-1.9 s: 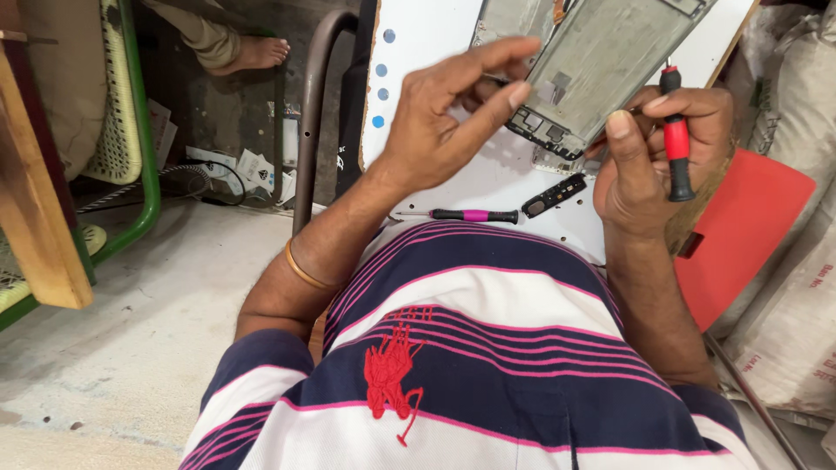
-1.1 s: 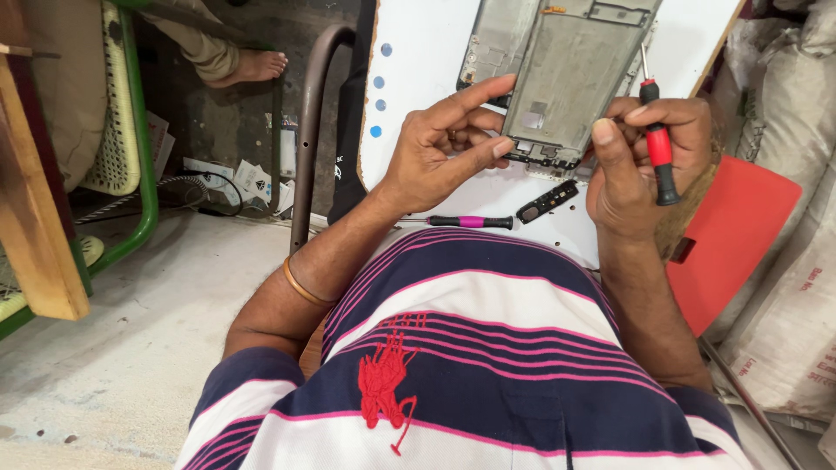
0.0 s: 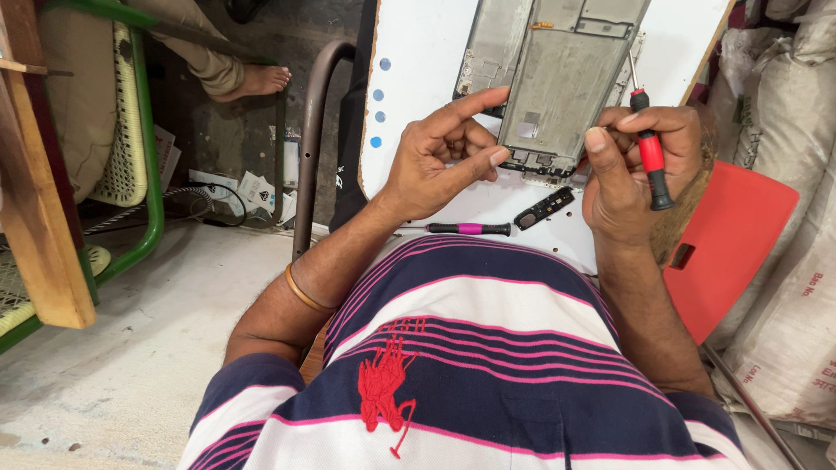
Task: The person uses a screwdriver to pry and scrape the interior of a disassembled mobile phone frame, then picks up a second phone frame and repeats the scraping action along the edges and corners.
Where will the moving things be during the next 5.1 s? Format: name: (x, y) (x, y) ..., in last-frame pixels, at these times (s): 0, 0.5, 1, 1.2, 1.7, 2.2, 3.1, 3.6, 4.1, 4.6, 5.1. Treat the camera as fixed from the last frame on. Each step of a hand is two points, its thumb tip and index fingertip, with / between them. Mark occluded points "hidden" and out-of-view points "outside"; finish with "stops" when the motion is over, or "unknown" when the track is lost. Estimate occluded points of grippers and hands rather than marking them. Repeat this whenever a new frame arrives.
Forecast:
dark grey phone frame: (570, 73) (573, 67) (534, 68) (507, 76) (496, 76) (507, 98) (459, 36) (448, 49) (495, 89) (508, 101) (515, 105)
red and black screwdriver: (649, 144) (645, 141) (599, 190) (554, 194) (577, 134) (559, 104) (515, 198) (573, 177) (595, 107) (602, 115) (608, 119)
left hand: (500, 156)/(502, 91) (497, 153)/(503, 90) (547, 158)/(513, 44) (490, 106)/(540, 66) (432, 39)/(531, 69) (458, 59)/(538, 78) (387, 17)/outside (366, 14)/outside (434, 55)/(525, 58) (445, 70)/(542, 70) (453, 80)/(551, 91)
right hand: (592, 137)/(630, 134) (588, 135)/(629, 130) (535, 164)/(576, 163) (503, 181)/(535, 163) (549, 122)/(555, 94) (531, 84)/(539, 64) (485, 183)/(486, 170) (541, 160)/(547, 152) (571, 90)/(576, 67) (570, 93)/(576, 69) (581, 95)/(593, 71)

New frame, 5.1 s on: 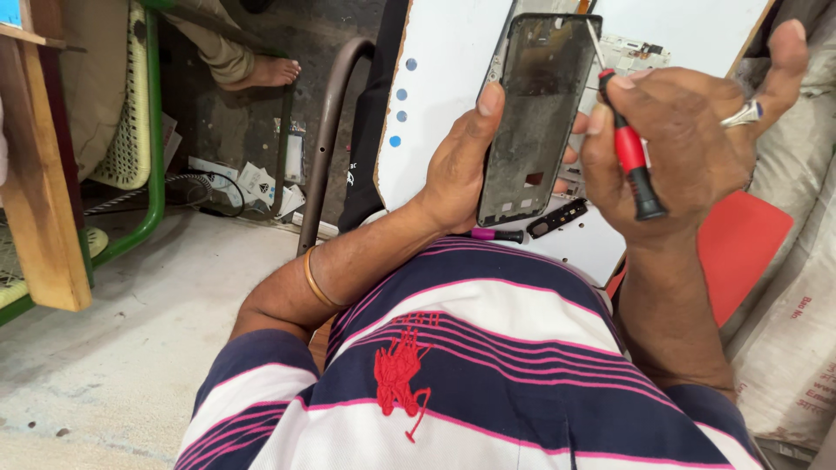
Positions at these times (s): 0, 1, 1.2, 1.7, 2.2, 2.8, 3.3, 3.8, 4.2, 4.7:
dark grey phone frame: (537, 119) (518, 120) (519, 118) (529, 135) (516, 132) (514, 138) (515, 134) (515, 138) (524, 145) (519, 148)
red and black screwdriver: (626, 138) (692, 110) (665, 147) (702, 129) (698, 93) (691, 119) (703, 106) (700, 142) (681, 157) (690, 101)
left hand: (483, 90)/(570, 107) (449, 89)/(549, 103) (453, 78)/(558, 96) (465, 84)/(571, 110) (459, 79)/(563, 106) (466, 84)/(558, 108) (467, 78)/(561, 102) (463, 92)/(560, 115) (470, 99)/(562, 121) (470, 89)/(562, 126)
right hand: (601, 114)/(614, 92) (656, 91)/(665, 70) (633, 119)/(646, 103) (672, 99)/(685, 84) (673, 75)/(678, 65) (662, 111)/(671, 88) (700, 96)/(691, 83) (684, 133)/(692, 113) (656, 140)/(672, 118) (684, 90)/(667, 89)

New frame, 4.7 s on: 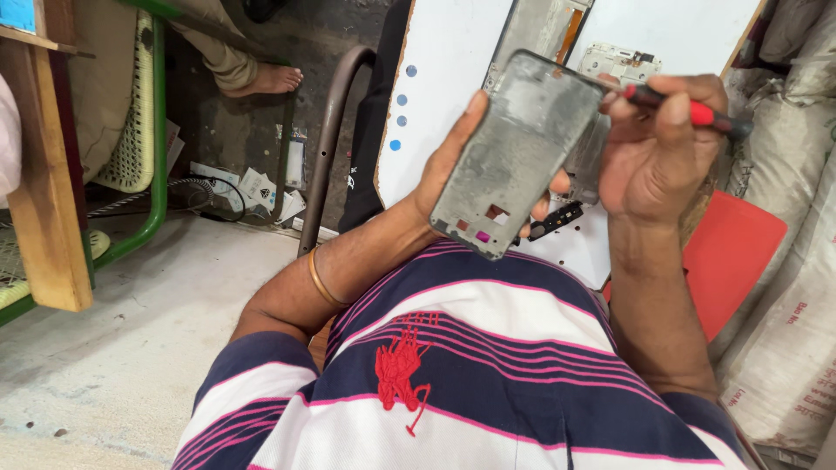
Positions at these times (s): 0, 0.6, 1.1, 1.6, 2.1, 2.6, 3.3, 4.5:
dark grey phone frame: (517, 154) (518, 141) (525, 142) (514, 140) (512, 136) (519, 135) (533, 148) (503, 78)
red and black screwdriver: (682, 110) (705, 146) (701, 159) (687, 163) (682, 174) (685, 171) (626, 161) (587, 225)
left hand: (470, 97)/(559, 132) (461, 101)/(555, 113) (472, 103)/(558, 116) (463, 95)/(550, 109) (461, 92)/(548, 105) (470, 92)/(554, 103) (485, 101)/(568, 129) (444, 51)/(533, 39)
right hand: (676, 99)/(659, 98) (692, 140)/(692, 128) (687, 151)/(686, 139) (672, 156)/(675, 142) (665, 166)/(671, 155) (667, 163)/(674, 151) (589, 143)/(608, 125) (551, 210)/(551, 196)

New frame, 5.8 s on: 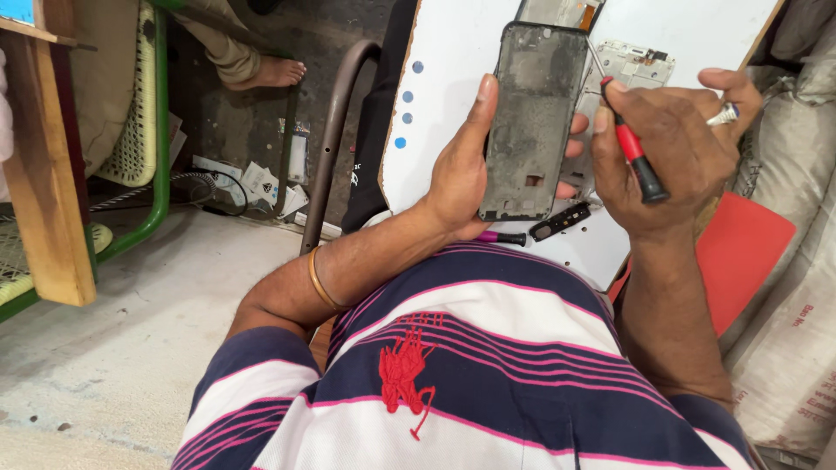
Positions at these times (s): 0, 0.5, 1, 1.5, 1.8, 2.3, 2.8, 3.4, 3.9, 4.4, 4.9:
dark grey phone frame: (533, 123) (541, 129) (543, 134) (541, 134) (545, 136) (544, 136) (540, 139) (535, 140) (529, 136) (542, 142) (541, 149)
red and black screwdriver: (624, 133) (622, 150) (632, 159) (648, 161) (647, 163) (648, 162) (710, 134) (705, 152) (729, 167) (665, 165) (638, 167)
left hand: (483, 85)/(567, 94) (487, 95)/(575, 104) (484, 99)/(576, 114) (483, 102)/(574, 107) (487, 104)/(575, 116) (486, 105)/(576, 113) (477, 109)/(565, 117) (478, 100)/(569, 112) (472, 89)/(568, 108) (486, 96)/(579, 114) (490, 104)/(580, 129)
right hand: (606, 115)/(612, 94) (600, 129)/(607, 105) (605, 133)/(618, 109) (617, 130)/(629, 112) (621, 129)/(625, 114) (619, 128)/(631, 111) (681, 106)/(690, 91) (668, 126)/(682, 116) (696, 134)/(708, 125) (639, 147)/(651, 124) (617, 141)/(631, 117)

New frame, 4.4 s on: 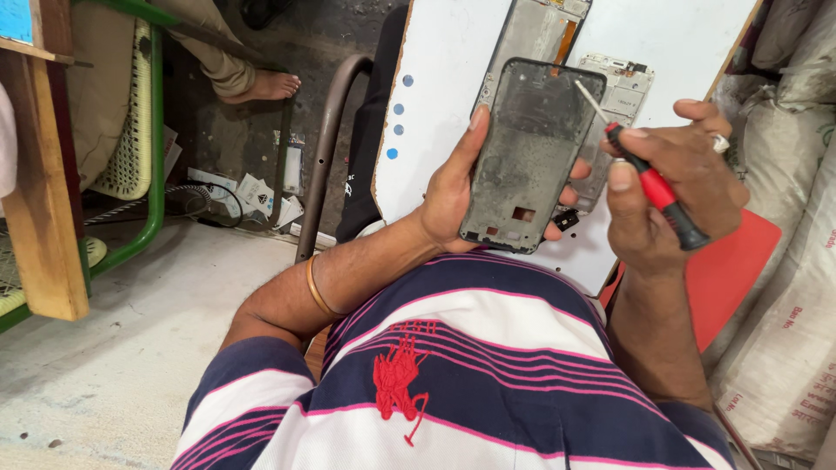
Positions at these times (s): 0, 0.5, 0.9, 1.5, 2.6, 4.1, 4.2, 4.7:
dark grey phone frame: (530, 154) (530, 161) (547, 183) (537, 169) (540, 172) (548, 169) (543, 148) (496, 72)
red and black screwdriver: (647, 176) (622, 178) (685, 153) (651, 185) (678, 169) (613, 205) (584, 216) (543, 218)
left hand: (476, 110)/(565, 127) (479, 118)/(567, 142) (497, 128)/(581, 159) (489, 124)/(572, 147) (490, 127)/(572, 151) (497, 136)/(561, 170) (482, 121)/(549, 146) (430, 52)/(529, 17)
right hand: (621, 159)/(633, 138) (602, 153)/(614, 131) (650, 136)/(683, 106) (626, 167)/(637, 144) (657, 166)/(666, 134) (576, 193)/(587, 168) (548, 205)/(557, 184) (515, 208)/(517, 197)

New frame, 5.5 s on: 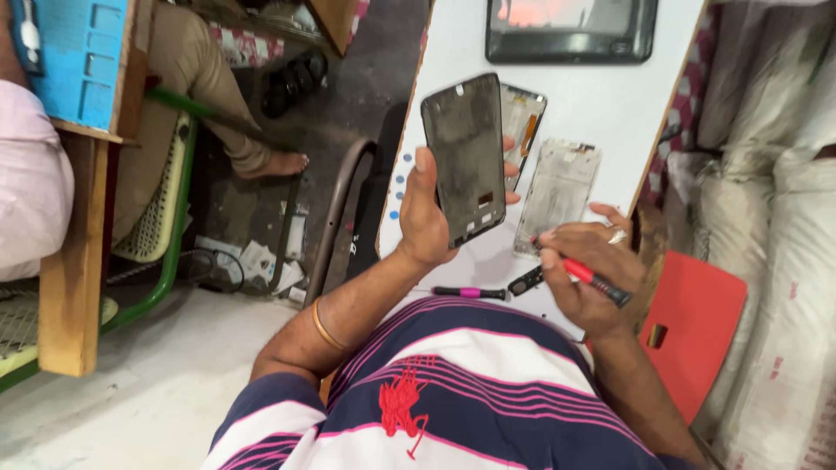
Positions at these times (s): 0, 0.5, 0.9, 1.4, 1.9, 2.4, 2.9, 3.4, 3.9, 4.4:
dark grey phone frame: (466, 159) (502, 209) (511, 215) (515, 219) (515, 222) (514, 223) (514, 223) (515, 223) (510, 217) (519, 224)
red and black screwdriver: (572, 265) (583, 216) (604, 227) (608, 230) (626, 227) (645, 206) (638, 229) (614, 233) (620, 248) (622, 237)
left hand: (417, 153)/(491, 127) (460, 178)/(525, 183) (467, 185)/(537, 193) (474, 188)/(542, 196) (466, 189)/(539, 203) (471, 184)/(545, 205) (469, 182)/(541, 200) (470, 189)/(545, 202) (461, 189)/(533, 195) (472, 194)/(540, 205)
right hand: (545, 251)/(547, 245) (560, 197)/(568, 184) (576, 205)/(587, 191) (576, 209)/(588, 196) (600, 210)/(609, 193) (621, 200)/(624, 181) (617, 219)/(623, 202) (589, 216)/(596, 201) (594, 223)/(603, 214) (593, 217)/(600, 204)

